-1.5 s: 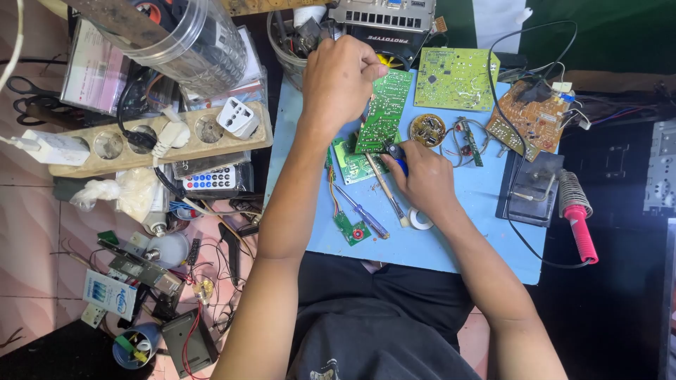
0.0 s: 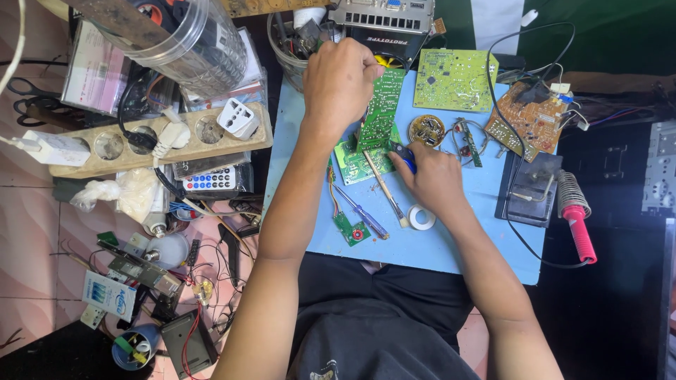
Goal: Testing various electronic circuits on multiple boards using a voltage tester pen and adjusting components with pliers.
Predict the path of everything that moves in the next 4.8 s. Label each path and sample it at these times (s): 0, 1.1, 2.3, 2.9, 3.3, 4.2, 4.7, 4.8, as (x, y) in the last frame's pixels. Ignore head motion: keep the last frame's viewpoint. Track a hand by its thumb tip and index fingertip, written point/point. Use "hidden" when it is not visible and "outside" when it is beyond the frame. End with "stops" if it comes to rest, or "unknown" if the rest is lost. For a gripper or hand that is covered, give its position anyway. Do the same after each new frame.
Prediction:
green and brown circuit board: (380, 110) (380, 111) (384, 118) (383, 121) (383, 127) (380, 119) (378, 126) (378, 128)
blue-handled cutting pliers: (404, 157) (432, 190) (422, 153) (427, 145) (437, 144) (435, 138) (430, 132) (430, 131)
left hand: (382, 68)/(376, 78) (382, 71)/(378, 81) (390, 85)/(386, 86) (385, 82)/(377, 87) (385, 81)/(380, 84) (386, 81)/(379, 86) (387, 82)/(377, 92) (380, 87)/(379, 92)
right hand: (392, 156)/(415, 160) (423, 187)/(435, 181) (430, 129)/(430, 144) (427, 143)/(427, 139) (449, 134)/(442, 129) (412, 145)/(433, 132) (418, 134)/(436, 100) (419, 130)/(439, 93)

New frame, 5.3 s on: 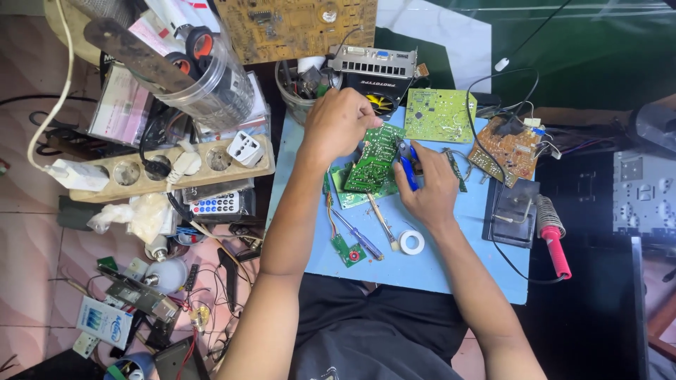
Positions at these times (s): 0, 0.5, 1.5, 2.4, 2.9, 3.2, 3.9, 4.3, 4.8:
blue-handled cutting pliers: (409, 165) (407, 162) (384, 177) (380, 179) stops
left hand: (376, 121)/(376, 126) (367, 119)/(369, 128) (365, 112)/(367, 130) (366, 114)/(362, 131) (369, 115)/(353, 136) (369, 117)/(352, 134) (368, 114)/(364, 123) stops
right hand: (397, 163)/(410, 142) (398, 160)/(409, 142) (374, 180)/(384, 166) (370, 181)/(375, 162) stops

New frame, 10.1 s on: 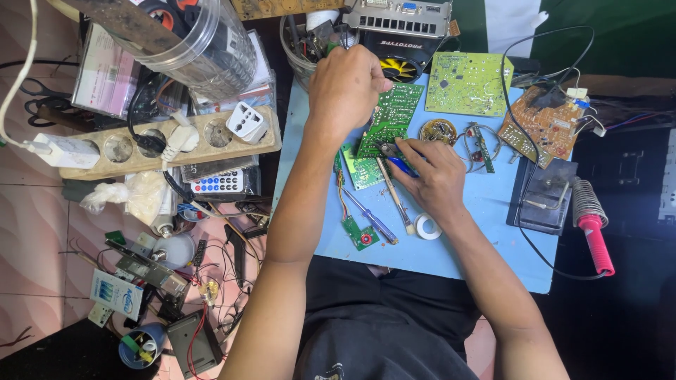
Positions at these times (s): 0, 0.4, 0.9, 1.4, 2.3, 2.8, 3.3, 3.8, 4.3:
left hand: (389, 80)/(383, 90) (389, 84)/(385, 99) (396, 86)/(390, 100) (405, 87)/(398, 96) (402, 87)/(392, 99) (394, 86)/(385, 104) (392, 89)/(389, 98) (400, 86)/(391, 102) (396, 85)/(389, 103)
right hand: (388, 158)/(397, 141) (391, 156)/(396, 142) (389, 160)/(395, 144) (385, 163)/(391, 146) (397, 158)/(411, 140) (390, 159)/(401, 142) stops

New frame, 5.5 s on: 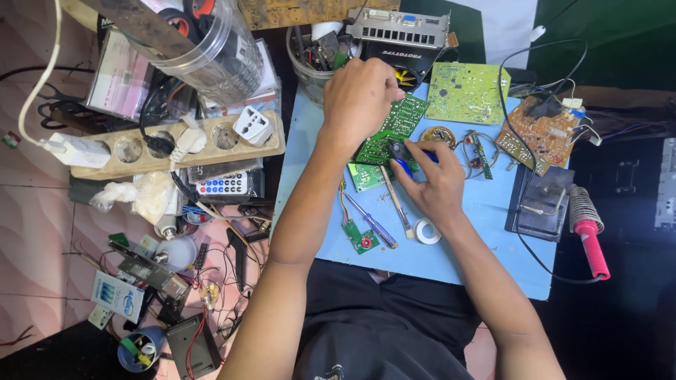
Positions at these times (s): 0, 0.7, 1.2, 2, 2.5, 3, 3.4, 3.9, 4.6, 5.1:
green and brown circuit board: (392, 130) (397, 134) (397, 135) (401, 136) (394, 124) (383, 119) (387, 126) (387, 120) (390, 174) (396, 160)
blue-handled cutting pliers: (408, 159) (411, 157) (407, 159) (407, 159) (417, 184) (407, 191) (421, 191) stops
small green board with red ring and wired strip: (360, 237) (360, 237) (360, 237) (360, 237) (360, 237) (360, 237) (357, 221) (416, 208) (452, 137) (412, 107)
left hand: (402, 91)/(390, 108) (405, 98)/(397, 109) (404, 101)/(399, 103) (415, 102)/(406, 107) (406, 92)/(395, 102) (397, 91)/(388, 101) (400, 92)/(397, 99) (397, 110)/(399, 119) (430, 170)/(424, 120) (388, 100)/(398, 86)
right hand: (394, 159)/(406, 141) (396, 157)/(408, 138) (396, 160)/(408, 145) (395, 160)/(412, 148) (405, 190)/(411, 173) (384, 180)/(394, 184) (348, 211)/(358, 215) (437, 187)/(435, 183) (497, 107)/(498, 102) (455, 79)/(460, 72)

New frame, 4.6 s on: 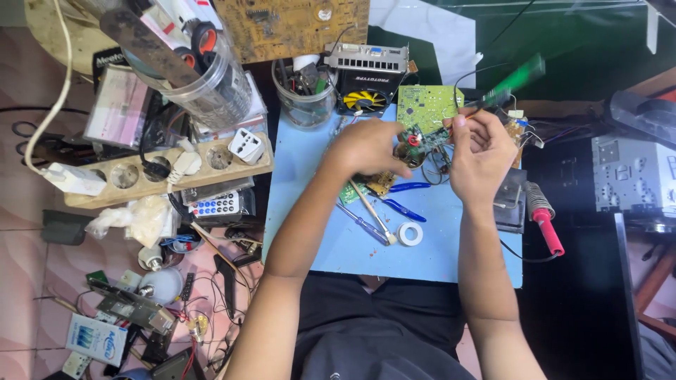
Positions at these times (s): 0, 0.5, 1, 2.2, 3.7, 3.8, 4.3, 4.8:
green and brown circuit board: (376, 177) (382, 161) stops
small green board with red ring and wired strip: (426, 142) (390, 119) (410, 95) (395, 107) (352, 74) (357, 86) (367, 74) (382, 93)
clear voltage tester pen: hidden (322, 166) hidden hidden (440, 128) (435, 129) (427, 123) (444, 117)
left hand: (410, 173)/(400, 132) (370, 113)/(377, 102) (398, 117)/(400, 80) (389, 104)/(399, 99) (343, 77)/(345, 63) (353, 87)/(356, 74) (355, 73)/(357, 60) (384, 79)/(381, 71)
right hand: (459, 115)/(459, 111) (423, 94)/(425, 88) (450, 74)/(458, 70) (335, 129)/(336, 127) (444, 128)/(419, 126) (438, 132)/(412, 129) (432, 123)/(418, 124) (439, 121)/(458, 105)

